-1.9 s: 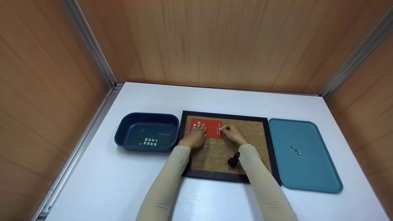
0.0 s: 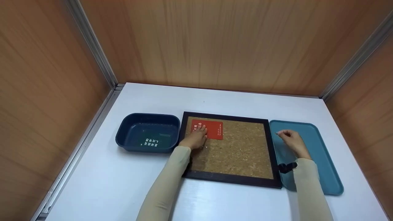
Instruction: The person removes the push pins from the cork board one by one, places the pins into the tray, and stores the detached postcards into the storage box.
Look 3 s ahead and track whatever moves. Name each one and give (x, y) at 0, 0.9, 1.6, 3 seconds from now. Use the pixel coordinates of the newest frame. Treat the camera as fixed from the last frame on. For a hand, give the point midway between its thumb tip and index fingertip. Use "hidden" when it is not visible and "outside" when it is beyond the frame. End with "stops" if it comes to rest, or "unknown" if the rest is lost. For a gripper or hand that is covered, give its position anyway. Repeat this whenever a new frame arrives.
silver push pin: (277, 133) (293, 143) (296, 149) (297, 149)
right hand: (275, 133) (292, 144) (295, 150) (291, 135)

